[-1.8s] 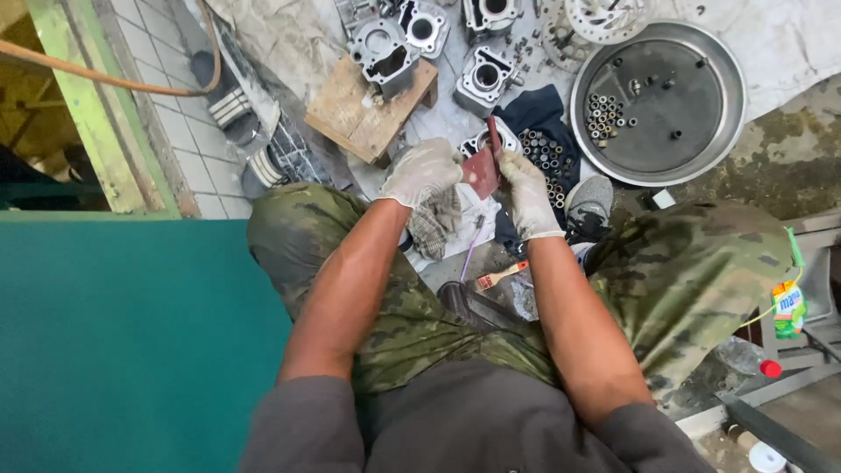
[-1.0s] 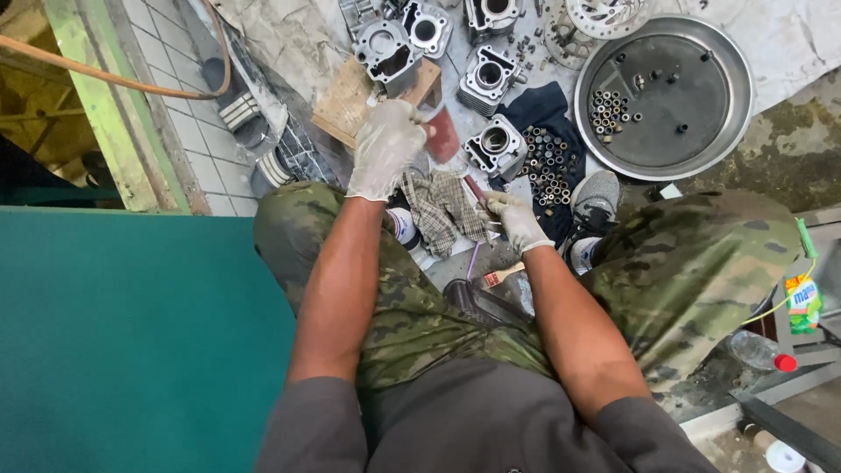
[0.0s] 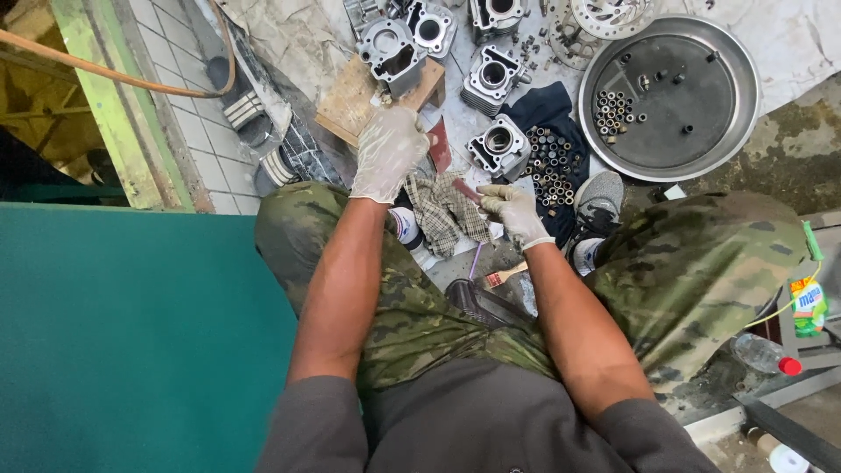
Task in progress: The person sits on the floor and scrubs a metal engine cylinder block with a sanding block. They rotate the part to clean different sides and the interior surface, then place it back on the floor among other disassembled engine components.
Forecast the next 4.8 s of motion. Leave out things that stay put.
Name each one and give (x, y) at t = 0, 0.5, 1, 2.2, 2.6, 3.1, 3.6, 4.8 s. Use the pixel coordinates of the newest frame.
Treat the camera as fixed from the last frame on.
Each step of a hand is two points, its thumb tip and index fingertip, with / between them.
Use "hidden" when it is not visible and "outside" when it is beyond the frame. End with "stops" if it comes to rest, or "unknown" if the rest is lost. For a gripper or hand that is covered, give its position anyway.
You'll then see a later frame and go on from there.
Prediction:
square reddish sandpaper piece: (439, 145) (462, 149) (466, 152) (470, 125) (580, 19) outside outside outside
folded reddish sandpaper strip: (468, 192) (476, 216) stops
left hand: (423, 135)/(427, 131) (455, 134)/(447, 132) (471, 153)/(459, 153) (449, 140)/(451, 136) (425, 116)/(411, 132) (395, 100)/(368, 59) (413, 75)/(404, 81) (395, 39)/(392, 48)
right hand: (481, 200)/(481, 188) (443, 178)/(470, 122) (460, 179)/(466, 134) (471, 158)/(458, 145) (590, 32)/(572, 1) outside outside outside

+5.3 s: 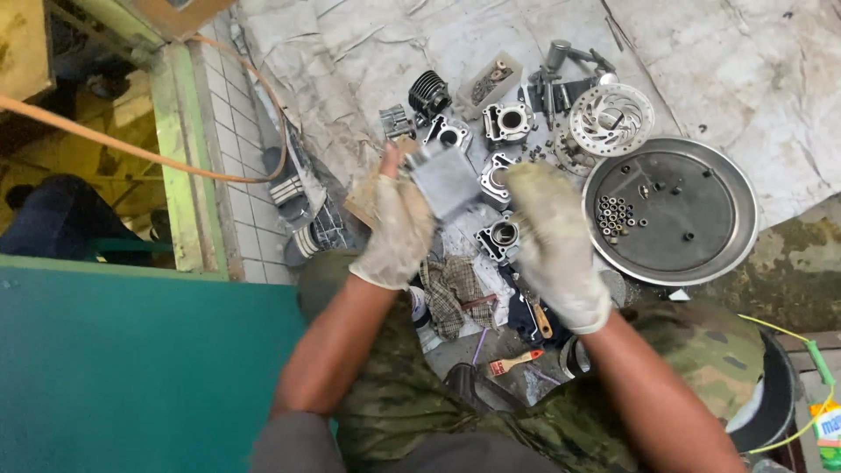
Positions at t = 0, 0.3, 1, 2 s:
smooth-sided silver cylinder block: (443, 181) (448, 203) (451, 189) (468, 217)
left hand: (385, 143)/(434, 149) (411, 176)/(460, 184) (416, 173)/(449, 167) (458, 190)/(459, 201)
right hand: (510, 204)/(490, 173) (458, 250)/(447, 211) (473, 231)/(456, 202) (521, 212)/(501, 181)

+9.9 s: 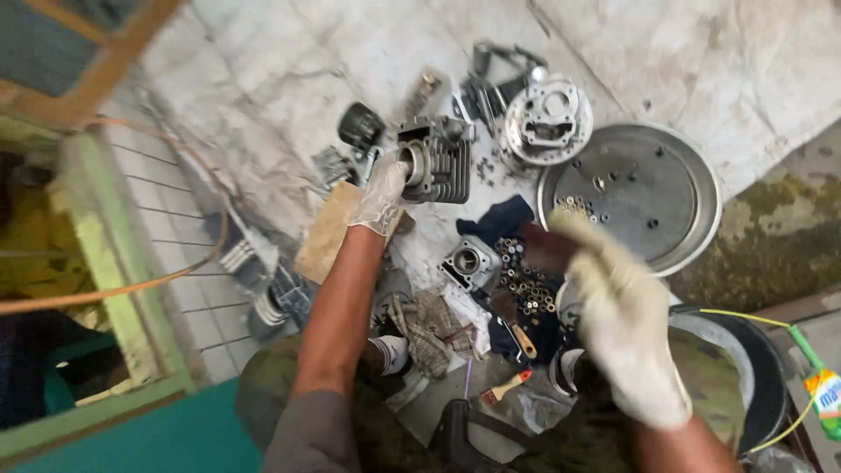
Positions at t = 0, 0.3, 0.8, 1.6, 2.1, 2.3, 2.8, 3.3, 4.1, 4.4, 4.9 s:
square reddish sandpaper piece: (549, 247) (548, 251) (535, 270) (526, 268) (410, 370) (393, 373) (390, 370) (387, 366) (343, 371) (363, 352) (362, 390)
large finned silver cylinder block: (435, 163) (385, 193) (381, 351) (290, 359) (333, 398) (337, 393) (293, 429) (319, 433) (291, 426) (281, 445) (271, 445)
left hand: (410, 168)/(411, 169) (360, 192)/(377, 189) (270, 234)/(295, 232) (256, 374)/(236, 326) (309, 401)/(290, 341) (322, 398)/(296, 333) outside/(265, 373) outside/(297, 370) outside/(270, 371) outside/(261, 388) outside/(269, 395)
right hand: (573, 265)/(556, 223) (573, 246)/(558, 230) (545, 274)/(522, 257) (549, 295)/(527, 258) (405, 437)/(386, 380) (390, 454)/(369, 396) (394, 459)/(373, 391) outside/(345, 436) (327, 442)/(284, 435) (342, 391)/(298, 401) (303, 425)/(336, 430)

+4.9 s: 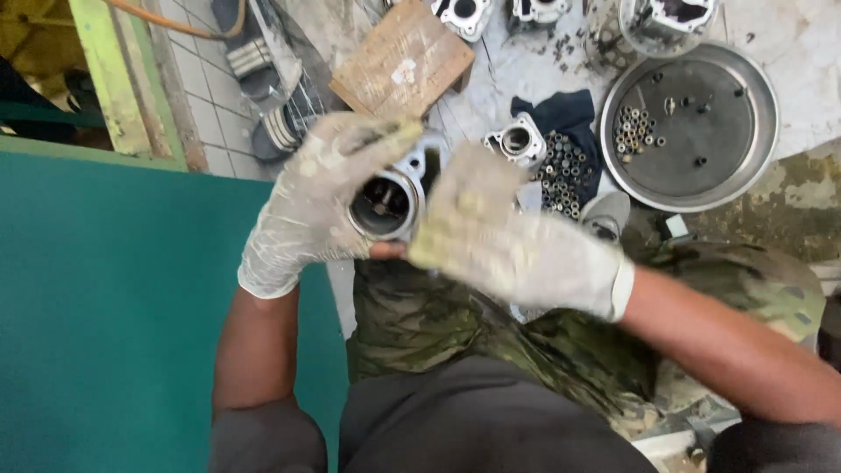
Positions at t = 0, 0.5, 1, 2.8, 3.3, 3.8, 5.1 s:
square reddish sandpaper piece: (473, 191) (516, 176) (539, 168) (477, 195) stops
large finned silver cylinder block: (398, 197) (416, 196) (406, 196) hidden hidden hidden (337, 223)
small silver cylinder block: (516, 142) (516, 142) (516, 142) (521, 132) (544, 78) stops
left hand: (420, 254)/(415, 136) (432, 244)/(424, 122) (421, 250)/(395, 129) unknown
right hand: (429, 192)/(471, 203) (523, 123)/(508, 114) (551, 154)/(547, 149) (535, 128)/(541, 131) (555, 72)/(562, 75) (524, 152)/(541, 153) (533, 183)/(536, 179)

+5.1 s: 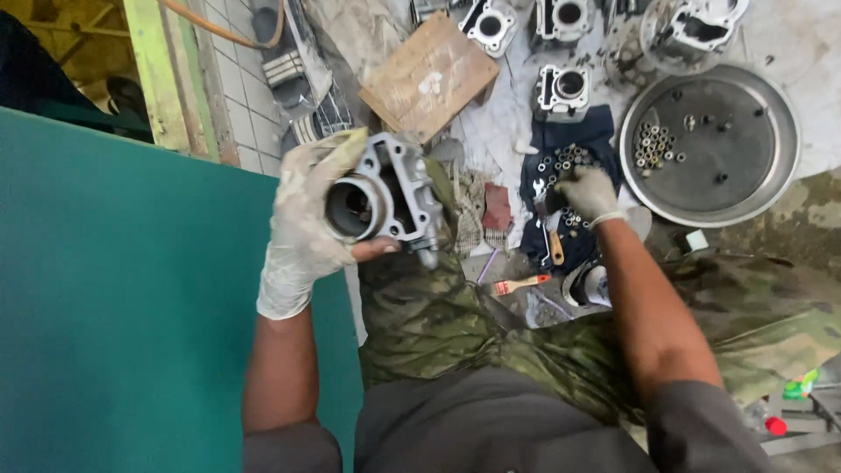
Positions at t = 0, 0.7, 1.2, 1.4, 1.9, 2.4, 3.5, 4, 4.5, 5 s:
folded reddish sandpaper strip: hidden hidden hidden (509, 206) (529, 186) (505, 188) (500, 191) (486, 184) (463, 180) (514, 185)
large finned silver cylinder block: (381, 200) (359, 191) (376, 178) (381, 183) (377, 208) (432, 216) (452, 203) (455, 200) (442, 194) (448, 196)
left hand: (404, 256)/(362, 140) (365, 274)/(318, 146) (398, 249)/(350, 127) (406, 248)/(357, 129) (394, 251)/(363, 154) (460, 207)/(454, 161) (474, 192)/(470, 165) (485, 196)/(467, 168) (453, 175)/(450, 167) (457, 171)/(457, 166)
right hand: (555, 188)/(558, 185) (518, 227)/(520, 220) (503, 227)/(506, 228) (517, 209)/(525, 208) (523, 160)/(523, 153) (490, 216)/(512, 113) (475, 206)/(493, 181) (482, 180)/(475, 197) (471, 227)/(474, 190) (509, 190)/(510, 182)

